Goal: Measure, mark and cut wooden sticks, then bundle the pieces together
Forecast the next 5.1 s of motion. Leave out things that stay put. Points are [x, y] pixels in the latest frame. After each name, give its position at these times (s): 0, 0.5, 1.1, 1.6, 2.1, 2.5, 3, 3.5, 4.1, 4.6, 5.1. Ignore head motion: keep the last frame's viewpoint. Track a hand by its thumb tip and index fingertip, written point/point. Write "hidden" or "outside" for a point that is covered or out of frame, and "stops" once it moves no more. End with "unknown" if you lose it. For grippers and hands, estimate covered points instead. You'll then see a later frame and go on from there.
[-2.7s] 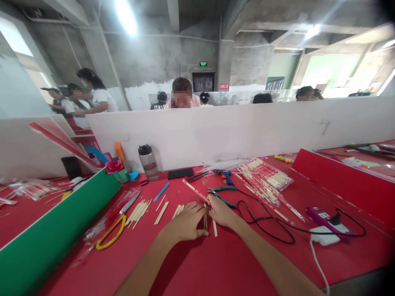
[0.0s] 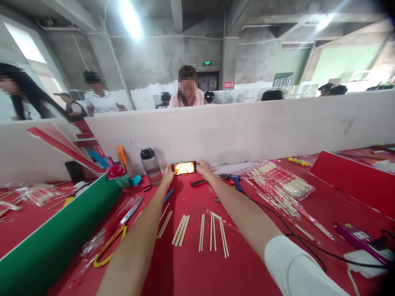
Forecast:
long wooden stick: [223, 221] [223, 221] [223, 221] [215, 217] [208, 210] [195, 206] [197, 198] [189, 202] [185, 224] [204, 225] [206, 222]
long wooden stick: [223, 220] [223, 220] [223, 220] [216, 216] [209, 210] [196, 206] [198, 198] [189, 202] [188, 225] [208, 229] [209, 226]
clear and red chopstick wrapper: [225, 222] [225, 222] [225, 222] [218, 218] [210, 212] [197, 208] [203, 206] [201, 210] [261, 189] hidden hidden
left hand: [174, 173]/[172, 164] [174, 174]/[172, 164] [181, 187]/[187, 180] [197, 211]/[205, 209] [197, 199]/[199, 199] [175, 192]/[177, 192] [199, 200]/[202, 201] [168, 189]/[171, 189] [178, 194]/[179, 197] [196, 201]/[196, 206] [196, 199]/[198, 199]
right hand: [194, 168]/[191, 162] [195, 168]/[191, 163] [199, 174]/[194, 172] [231, 227]/[226, 224] [206, 210]/[206, 218] [202, 214]/[203, 223] [203, 207]/[204, 218] [204, 213]/[207, 224] [267, 186]/[262, 182] [212, 212]/[211, 214] [204, 226]/[204, 224]

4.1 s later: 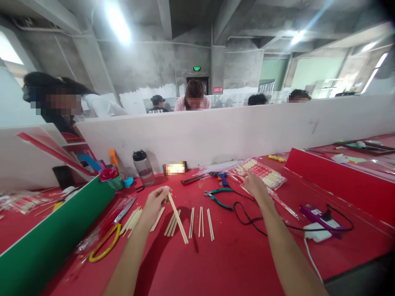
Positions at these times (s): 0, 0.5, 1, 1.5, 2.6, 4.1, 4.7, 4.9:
long wooden stick: [177, 218] [194, 218] [196, 215] [218, 209] [218, 213] [210, 202] [199, 200] [200, 198]
long wooden stick: [179, 217] [196, 218] [197, 216] [219, 212] [225, 220] [225, 225] stops
short wooden stick: [203, 222] [203, 222] [203, 222] [203, 222] [201, 219] [195, 204] [196, 213] [196, 213]
left hand: [169, 189]/[170, 192] [185, 194]/[185, 199] [185, 193]/[187, 193] [200, 216]/[198, 216] [200, 217]/[198, 221] [194, 203]/[197, 207] [198, 205]/[202, 205] [199, 205]/[201, 208]
right hand: [248, 179]/[244, 177] [200, 203]/[199, 206] [193, 215]/[193, 214] [218, 210]/[205, 200] [222, 217]/[211, 204] [204, 196]/[208, 202] [198, 199]/[197, 200] [198, 197]/[198, 199]

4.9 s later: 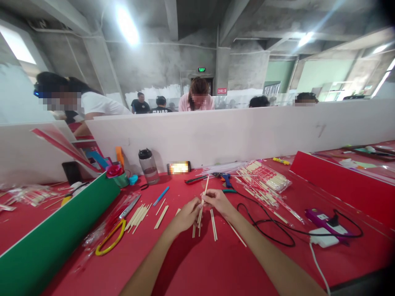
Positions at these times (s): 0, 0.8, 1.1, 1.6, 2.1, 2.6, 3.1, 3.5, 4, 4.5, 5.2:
long wooden stick: [204, 198] [210, 192] [210, 191] [210, 191] [209, 192] [210, 191] [210, 192] [210, 192] [204, 194] [204, 197] [203, 198]
short wooden stick: [200, 212] [204, 203] [205, 202] [204, 203] [204, 203] [204, 201] [203, 202] [203, 202] [198, 206] [197, 211] [196, 213]
left hand: [204, 204]/[204, 207] [203, 211]/[206, 197] [204, 212]/[206, 198] [203, 212]/[205, 199] [202, 213]/[205, 199] [203, 214]/[205, 198] [202, 212]/[204, 197] [202, 213]/[204, 198] [203, 201]/[206, 204] [204, 203]/[206, 210] [204, 200]/[206, 212]
right hand: [202, 196]/[202, 199] [211, 187]/[210, 189] [212, 188]/[211, 189] [210, 189]/[210, 190] [209, 189]/[210, 190] [211, 188]/[211, 189] [210, 189]/[210, 190] [209, 189]/[209, 190] [201, 197]/[201, 199] [203, 195]/[202, 195] [202, 197]/[201, 199]

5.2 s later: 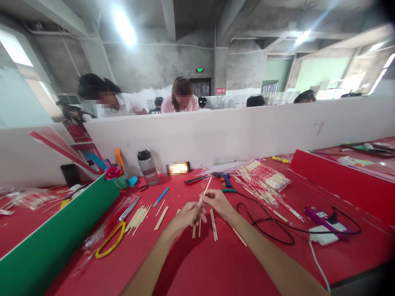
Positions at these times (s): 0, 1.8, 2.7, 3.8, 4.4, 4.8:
long wooden stick: [202, 198] [172, 181] [185, 191] [190, 193] [196, 193] [196, 194]
short wooden stick: [196, 214] [170, 195] [182, 201] [187, 204] [192, 207] [192, 208]
blue pen: [161, 197] hidden hidden [211, 193] [213, 187] [213, 186]
left hand: [203, 201]/[206, 213] [174, 187]/[176, 195] [186, 193]/[186, 204] [191, 195]/[193, 205] [197, 197]/[199, 206] [199, 197]/[200, 206]
right hand: [201, 197]/[201, 199] [178, 197]/[176, 191] [184, 199]/[184, 195] [207, 193]/[203, 181] [209, 187]/[202, 187] [209, 186]/[202, 187]

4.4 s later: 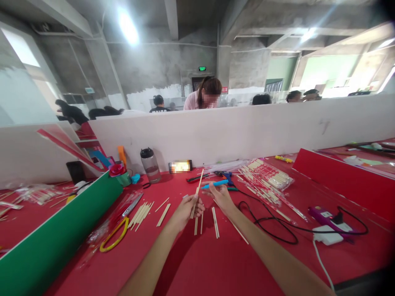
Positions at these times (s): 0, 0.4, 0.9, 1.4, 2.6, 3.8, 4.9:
long wooden stick: [197, 191] [198, 191] [198, 192] [199, 193] [199, 192] [191, 189] [185, 185]
blue pen: [215, 184] [215, 184] [214, 186] [213, 188] [214, 188] [205, 201] [192, 194]
left hand: [199, 194]/[201, 203] [201, 194]/[202, 203] [202, 194]/[203, 203] [202, 194]/[204, 203] [203, 194]/[204, 203] [194, 191]/[195, 200] [188, 189]/[188, 196]
right hand: [211, 185]/[204, 184] [211, 184]/[204, 184] [207, 187]/[202, 184] [205, 188]/[202, 184] [205, 187]/[201, 185] [199, 199]/[193, 193] [228, 182]/[226, 183]

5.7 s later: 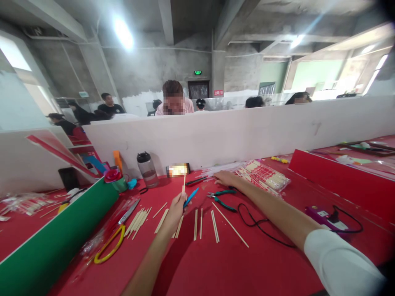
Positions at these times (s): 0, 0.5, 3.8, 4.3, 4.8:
long wooden stick: [183, 190] [184, 189] [165, 180] [167, 180] [169, 184]
blue pen: [191, 197] [191, 197] [174, 189] [176, 190] [178, 191]
red and black cutters: [196, 181] [196, 181] hidden hidden [137, 194]
left hand: [187, 193]/[186, 202] [186, 193]/[187, 202] [169, 184]/[171, 193] [171, 185]/[173, 193] [174, 187]/[176, 194]
right hand: [217, 183]/[216, 181] [209, 180]/[207, 180] unknown

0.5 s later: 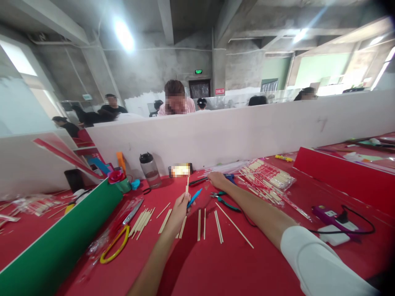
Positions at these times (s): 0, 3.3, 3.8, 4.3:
long wooden stick: [187, 189] [168, 181] [170, 181] [172, 184]
blue pen: [194, 197] [177, 190] [179, 190] [181, 192]
red and black cutters: [199, 181] hidden hidden [141, 195]
left hand: [189, 193]/[190, 202] [172, 185]/[174, 194] [174, 185]/[176, 194] [177, 187]/[179, 194]

